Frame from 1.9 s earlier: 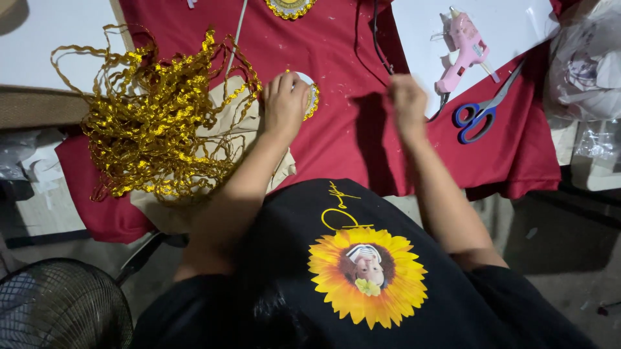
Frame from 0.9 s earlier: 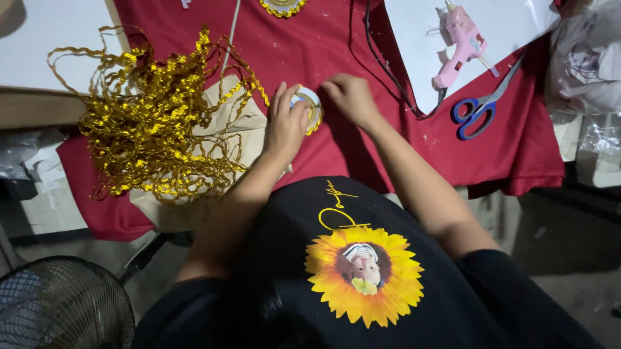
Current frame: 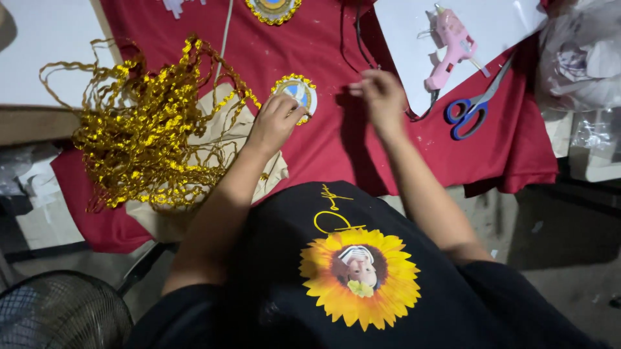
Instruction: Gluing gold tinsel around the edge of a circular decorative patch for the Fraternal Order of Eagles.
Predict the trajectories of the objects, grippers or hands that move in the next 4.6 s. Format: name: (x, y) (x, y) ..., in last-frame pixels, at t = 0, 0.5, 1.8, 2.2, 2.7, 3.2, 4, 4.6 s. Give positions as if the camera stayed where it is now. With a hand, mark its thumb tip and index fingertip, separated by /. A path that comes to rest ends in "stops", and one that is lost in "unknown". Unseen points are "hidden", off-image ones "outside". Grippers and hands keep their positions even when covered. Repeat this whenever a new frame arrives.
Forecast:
pink hot glue gun: (454, 45) (452, 38) (348, 98) (340, 96) stops
left hand: (297, 117)/(304, 109) (312, 123)/(310, 107) (291, 114)/(294, 108) stops
right hand: (366, 79)/(364, 75) (438, 52)/(442, 61) (352, 110)/(351, 117) (344, 107)/(344, 113) (341, 107)/(342, 113) (340, 105)/(340, 109) (342, 104)/(346, 112) (343, 103)/(346, 112)

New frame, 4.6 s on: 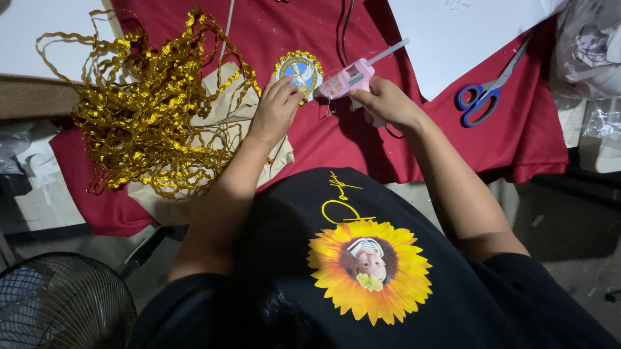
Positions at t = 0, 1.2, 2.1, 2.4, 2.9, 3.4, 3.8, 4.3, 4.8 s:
pink hot glue gun: (351, 80) (362, 69) (363, 63) (368, 59) (369, 59) (471, 43) (459, 41) (466, 44) (466, 44)
left hand: (298, 101)/(301, 94) (298, 101)/(300, 96) (299, 103)/(301, 96) (298, 103)/(301, 96) (298, 102)/(302, 96) (298, 100)/(300, 93) (300, 99)/(301, 92) (302, 99)/(299, 88) (298, 116)/(301, 107)
right hand: (353, 92)/(356, 101) (363, 80)/(365, 90) (363, 73)/(364, 84) (368, 70)/(369, 81) (368, 74)/(370, 84) (479, 43)/(463, 51) (453, 60)/(450, 70) (307, 106)/(310, 88) (317, 116)/(316, 106)

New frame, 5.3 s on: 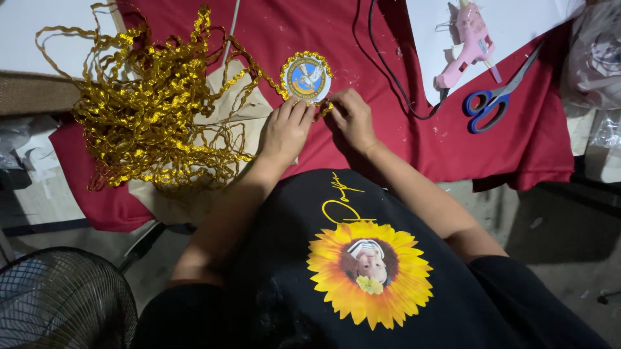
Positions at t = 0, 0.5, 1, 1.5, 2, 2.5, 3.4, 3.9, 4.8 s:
left hand: (306, 122)/(310, 106) (308, 122)/(314, 104) (310, 121)/(316, 102) (310, 120)/(314, 102) (311, 119)/(316, 101) (314, 119)/(318, 99) (313, 106)/(316, 92) (318, 76)/(321, 63) (315, 68)/(321, 54)
right hand: (331, 107)/(332, 99) (333, 102)/(331, 92) (332, 100)/(333, 93) (333, 98)/(333, 91) (333, 97)/(333, 92) (334, 96)/(333, 90) (332, 91)/(337, 88) (328, 90)/(336, 86) (331, 94)/(330, 83)

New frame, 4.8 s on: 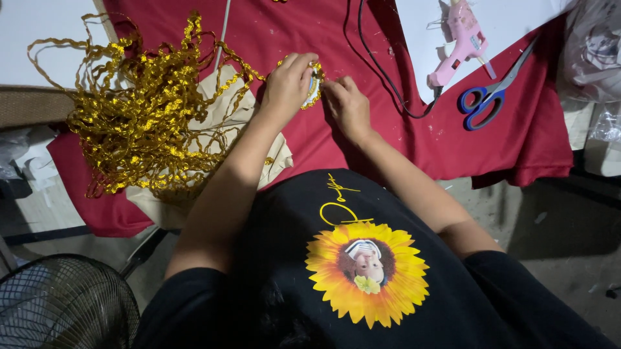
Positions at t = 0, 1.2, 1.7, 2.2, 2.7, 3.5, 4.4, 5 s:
right hand: (326, 94)/(325, 83) (324, 90)/(323, 79) (334, 82)/(331, 75) (327, 87)/(324, 78) (326, 91)/(322, 77) (343, 75)/(346, 80) (323, 105)/(322, 92) (330, 82)/(327, 74)

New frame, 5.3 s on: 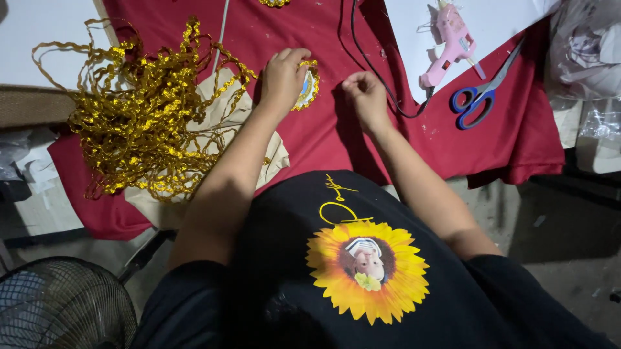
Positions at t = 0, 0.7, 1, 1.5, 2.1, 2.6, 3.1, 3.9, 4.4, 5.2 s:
round blue and white eagle patch: (297, 84) (295, 83) (298, 84) (296, 81) (296, 81) (296, 81) (296, 81) (298, 84) (299, 85) (281, 88)
left hand: (305, 65)/(306, 52) (314, 66)/(303, 50) (313, 65)/(308, 55) (302, 63)/(298, 51) (386, 158)/(380, 151) (372, 120)/(371, 105) (379, 162)/(373, 156) (319, 67)/(314, 55) (324, 78)/(320, 53) (288, 59)/(283, 53)
right hand: (348, 81)/(351, 80) (336, 98)/(333, 98) (306, 93)/(311, 78) (343, 124)/(345, 121) (431, 113)/(429, 115) (399, 119)/(378, 113) (379, 111)/(370, 102) (338, 51)/(335, 55) (504, 101)/(493, 120) (329, 77)/(318, 80)

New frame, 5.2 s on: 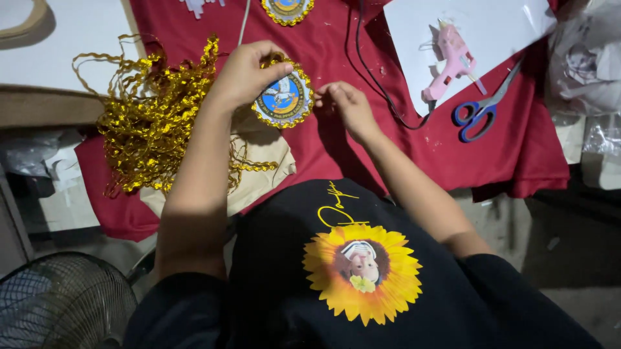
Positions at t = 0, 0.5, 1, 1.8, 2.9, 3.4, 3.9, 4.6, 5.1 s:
round blue and white eagle patch: (283, 95) (306, 94) (305, 102) (315, 104) (315, 108) (322, 113) (325, 118) (309, 104) (312, 105)
left hand: (292, 71)/(288, 65) (292, 91)/(270, 84) (302, 122)/(301, 113) (310, 126)/(312, 118) (327, 136)/(332, 128) (331, 141)/(335, 133) (333, 145)/(335, 136) (324, 134)/(329, 129) (329, 138)/(333, 132)
right hand: (332, 88)/(322, 91) (336, 88)/(332, 91) (343, 79)/(335, 82) (418, 98)/(412, 101) (371, 105)/(364, 109) (355, 134)/(352, 130) (350, 131)/(350, 131) (381, 128)/(379, 140) (358, 130)/(353, 130)

